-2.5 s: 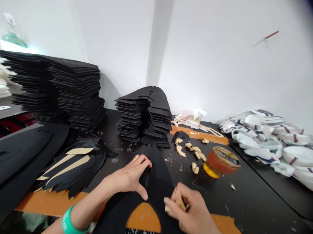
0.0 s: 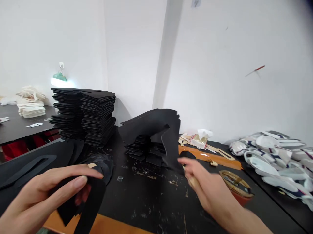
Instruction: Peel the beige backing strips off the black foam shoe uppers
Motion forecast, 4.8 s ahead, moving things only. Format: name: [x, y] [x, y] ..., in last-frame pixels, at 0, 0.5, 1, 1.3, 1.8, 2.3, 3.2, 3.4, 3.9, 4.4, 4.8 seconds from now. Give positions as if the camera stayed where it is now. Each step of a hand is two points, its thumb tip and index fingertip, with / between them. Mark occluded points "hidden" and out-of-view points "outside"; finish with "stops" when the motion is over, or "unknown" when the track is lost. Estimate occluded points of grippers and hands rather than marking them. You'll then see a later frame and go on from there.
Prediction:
black foam shoe upper: [156, 127] [161, 187] [155, 196] [157, 194] stops
black U-shaped adhesive strip: hidden [139, 223] [118, 228] [136, 208] [150, 192] [153, 188] [152, 189] [151, 189] [151, 191] [147, 186] [147, 189]
crumpled beige backing paper: [192, 182] [194, 209] outside [187, 199] [190, 187] [190, 187] hidden hidden hidden hidden hidden

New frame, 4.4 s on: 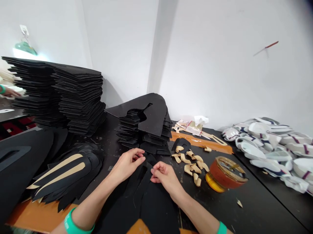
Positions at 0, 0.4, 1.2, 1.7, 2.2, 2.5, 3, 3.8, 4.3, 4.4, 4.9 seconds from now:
black U-shaped adhesive strip: [140, 175] [141, 178] [151, 165] [150, 163] [151, 164] [150, 164] [150, 164] [150, 165] [150, 165] [150, 164] [152, 162]
left hand: [145, 157]/[145, 153] [154, 131]/[161, 123] [155, 164]/[153, 167] [153, 164]/[154, 166] [153, 165]/[153, 169] [153, 166]/[152, 170] [152, 167]/[152, 171] [149, 170]/[151, 175] [148, 168]/[149, 171] [148, 165]/[148, 168] [148, 165]/[148, 168]
right hand: [149, 168]/[154, 171] [147, 166]/[152, 170] [155, 164]/[156, 167] [155, 165]/[153, 166] [154, 166]/[152, 168] [154, 167]/[152, 169] [153, 167]/[152, 170] [151, 172]/[152, 174] [154, 173]/[154, 175] [155, 169]/[156, 171] [157, 161]/[160, 166]

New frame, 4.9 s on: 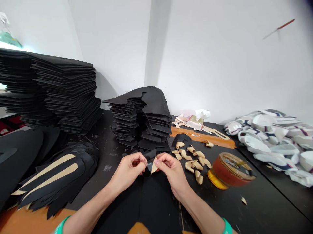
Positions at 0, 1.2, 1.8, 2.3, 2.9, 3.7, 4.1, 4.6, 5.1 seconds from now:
black U-shaped adhesive strip: [149, 162] [151, 159] [146, 159] [142, 178] [142, 188] [142, 191] [140, 189] [141, 188] [141, 185]
beige backing strip: [155, 166] [160, 158] [150, 151] [145, 174] [144, 194] [142, 189] [140, 186] stops
left hand: [145, 164]/[146, 168] [146, 160]/[144, 164] [144, 156]/[141, 160] [135, 153]/[136, 157] [135, 174]/[129, 181] [137, 172]/[128, 181] [135, 170]/[128, 178] [134, 170]/[128, 177] [133, 171]/[125, 175]
right hand: [155, 160]/[158, 165] [163, 153]/[169, 160] [154, 167]/[150, 169] [157, 170]/[160, 172] [151, 174]/[153, 175] [146, 170]/[152, 176] [147, 170]/[151, 175] [147, 171]/[151, 176] [151, 174]/[141, 170]

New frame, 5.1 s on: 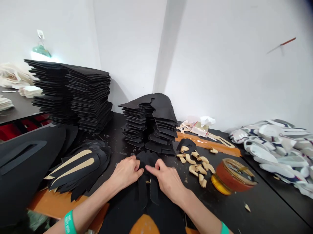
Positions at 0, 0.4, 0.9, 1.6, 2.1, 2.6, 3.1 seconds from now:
black U-shaped adhesive strip: [148, 182] [147, 189] [145, 183] [146, 188] [145, 194] [144, 194] [141, 193]
beige backing strip: [148, 181] [146, 184] [154, 168] [150, 222] [148, 226] [147, 232] [179, 227]
left hand: [141, 168]/[135, 172] [140, 171]/[143, 170] [149, 173]/[152, 173] [146, 176]/[153, 179] [154, 192]/[155, 187] [154, 196]/[154, 187] [151, 206]/[153, 187]
right hand: [158, 172]/[149, 168] [172, 187]/[161, 185] [158, 181]/[153, 182] [157, 216]/[151, 220] [155, 220]/[149, 221] [156, 227]/[147, 230] [188, 201]/[183, 182]

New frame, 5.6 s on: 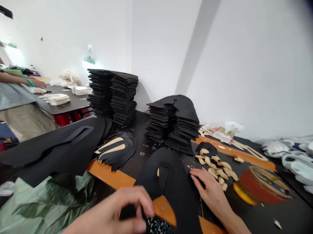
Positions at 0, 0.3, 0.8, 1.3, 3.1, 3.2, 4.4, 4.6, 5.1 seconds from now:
black foam shoe upper: [165, 175] [165, 175] [165, 175] [165, 175] [165, 175] [166, 173] [78, 138] [90, 127] [90, 127]
black U-shaped adhesive strip: [163, 177] [164, 174] [166, 162] [165, 169] [167, 176] [167, 175] [102, 140] [84, 130] [84, 130]
beige backing strip: [158, 172] [161, 164] [165, 153] [163, 179] hidden [207, 159] hidden hidden hidden
left hand: [145, 208]/[152, 201] [163, 181]/[171, 172] [166, 149]/[168, 159] [168, 154]/[169, 159] [168, 197]/[175, 167] [167, 189]/[161, 160] [89, 118]/[87, 117] [113, 131]/[115, 127] [136, 170]/[142, 161]
right hand: [194, 178]/[190, 173] [192, 181]/[186, 179] [163, 167]/[161, 161] [167, 184]/[163, 188] unknown

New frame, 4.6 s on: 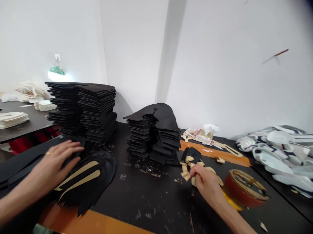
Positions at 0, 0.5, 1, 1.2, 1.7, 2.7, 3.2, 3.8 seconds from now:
black foam shoe upper: [156, 110] [156, 110] [156, 110] [156, 110] [156, 110] [155, 112] [153, 139] [150, 192]
small stack of curved black pieces: [191, 155] [190, 150] [189, 147] [197, 131] [160, 156] hidden hidden hidden
left hand: [79, 159]/[84, 151] [112, 206]/[119, 193] [113, 207]/[119, 197] [118, 205]/[121, 189] [173, 174]/[158, 140] unknown

